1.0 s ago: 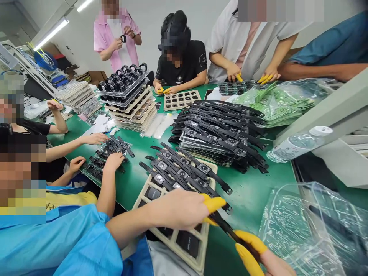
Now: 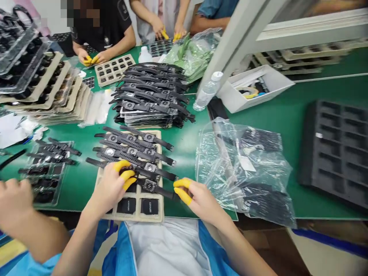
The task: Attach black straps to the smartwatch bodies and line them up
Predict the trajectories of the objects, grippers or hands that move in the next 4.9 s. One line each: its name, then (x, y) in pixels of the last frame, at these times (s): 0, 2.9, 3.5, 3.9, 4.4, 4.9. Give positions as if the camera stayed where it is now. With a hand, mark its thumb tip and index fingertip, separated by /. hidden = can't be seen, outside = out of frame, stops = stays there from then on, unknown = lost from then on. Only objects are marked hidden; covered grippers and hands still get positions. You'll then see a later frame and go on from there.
bundle of black straps: hidden hidden (244, 141) (195, 150) (193, 157) (193, 157)
pair of black straps: hidden hidden hidden (221, 129) (217, 141) (210, 166)

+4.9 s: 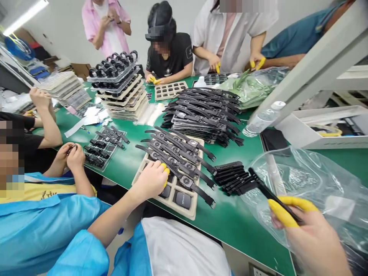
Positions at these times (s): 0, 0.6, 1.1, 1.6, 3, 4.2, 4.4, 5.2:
black smartwatch body: (167, 173) (216, 161) (217, 181) (216, 177) (219, 176) (218, 179) (221, 179) (223, 181)
pair of black straps: (263, 180) (242, 212) (222, 195) (221, 188) (223, 188) (215, 190) (215, 190) (224, 192)
left hand: (166, 177)/(164, 177) (214, 171)/(219, 165) (208, 176)/(236, 175) (206, 172)/(230, 169) (213, 177)/(229, 171) (208, 177)/(237, 173) (208, 176)/(234, 173) (219, 185)/(235, 178)

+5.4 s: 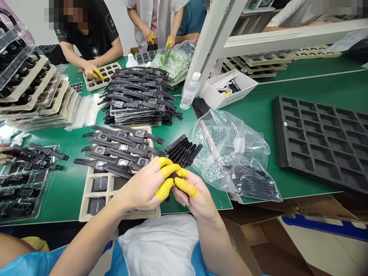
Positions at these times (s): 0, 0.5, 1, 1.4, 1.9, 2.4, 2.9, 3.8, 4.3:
black smartwatch body: (173, 176) (127, 177) (123, 182) stops
black smartwatch body: (99, 184) (99, 184) (99, 184) (99, 184) (99, 186) (86, 186) (157, 187) stops
pair of black straps: (177, 186) (144, 184) (137, 188) stops
pair of black straps: hidden hidden hidden (195, 155) (196, 153) (214, 175) (167, 202) (172, 204) (170, 203)
left hand: (170, 183)/(183, 170) (101, 183)/(116, 177) (100, 179)/(105, 176) (92, 198)/(95, 196) (97, 190)/(102, 182) (96, 187)/(100, 179) (154, 190)/(171, 179) (158, 197)/(167, 182) (159, 195)/(170, 181)
right hand: (176, 177)/(172, 183) (159, 189)/(156, 186) (154, 189)/(153, 185) (192, 169)/(191, 158) (199, 164)/(196, 158) (204, 171)/(196, 168) (164, 194)/(161, 199) (165, 185)/(164, 195) (165, 188)/(162, 196)

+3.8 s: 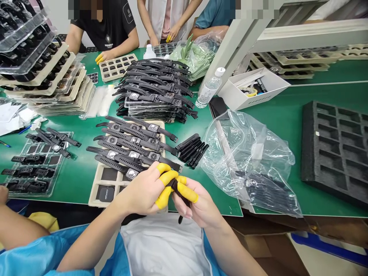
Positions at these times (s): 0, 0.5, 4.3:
black smartwatch body: (173, 183) (173, 182) (175, 211)
pair of black straps: (183, 200) (182, 200) (190, 215)
left hand: (168, 191)/(178, 178) (169, 190)/(183, 178) (177, 222)/(182, 195)
right hand: (177, 181)/(174, 190) (177, 183)/(172, 191) (179, 200)/(174, 209)

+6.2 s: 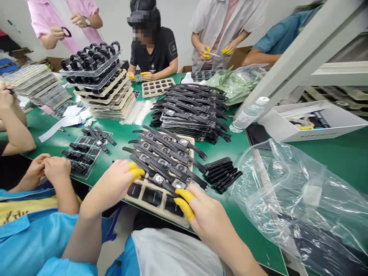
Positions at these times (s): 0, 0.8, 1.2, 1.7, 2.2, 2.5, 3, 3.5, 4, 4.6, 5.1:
black smartwatch body: (151, 173) (140, 169) stops
black smartwatch body: (174, 205) (174, 205) (174, 205) (178, 205) (201, 183) (201, 191) (205, 192) (202, 191) (163, 157) (204, 195) (208, 197)
pair of black straps: (166, 184) (152, 177) stops
pair of black straps: hidden hidden hidden (224, 162) (213, 206) (213, 211) (217, 212) (218, 212) (187, 183) (214, 213) (221, 214)
left hand: (130, 175)/(140, 176) (158, 193)/(161, 189) (172, 210)/(169, 215) (168, 204)/(169, 209) (192, 186)/(210, 180) (194, 189)/(215, 185) (201, 198)/(219, 186) (200, 195)/(214, 184) (180, 159)/(174, 154) (197, 194)/(223, 188) (203, 200)/(226, 190)
right hand: (180, 200)/(177, 201) (219, 173)/(217, 165) (210, 165)/(204, 162) (226, 161)/(220, 162) (214, 196)/(204, 204) (206, 196)/(197, 201) (214, 192)/(206, 200) (215, 194)/(203, 197) (210, 201)/(204, 205) (213, 200)/(205, 206) (218, 198)/(208, 202)

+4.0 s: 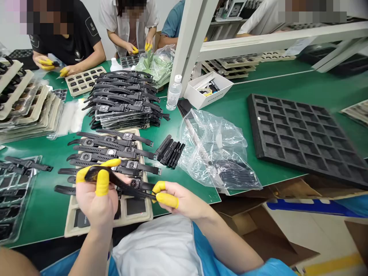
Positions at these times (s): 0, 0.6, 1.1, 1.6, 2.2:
black smartwatch body: (95, 174) (154, 188) (156, 189) (158, 193) (139, 209)
pair of black straps: (130, 190) (162, 203) (166, 201) (166, 202) (156, 213)
left hand: (111, 171)/(107, 166) (147, 191)/(162, 175) (151, 196)/(164, 177) (157, 202)/(168, 183) (104, 210)/(116, 212)
right hand: (155, 196)/(156, 197) (156, 193)/(156, 198) (160, 189)/(157, 193) (162, 193)/(159, 199) (165, 212)/(160, 211)

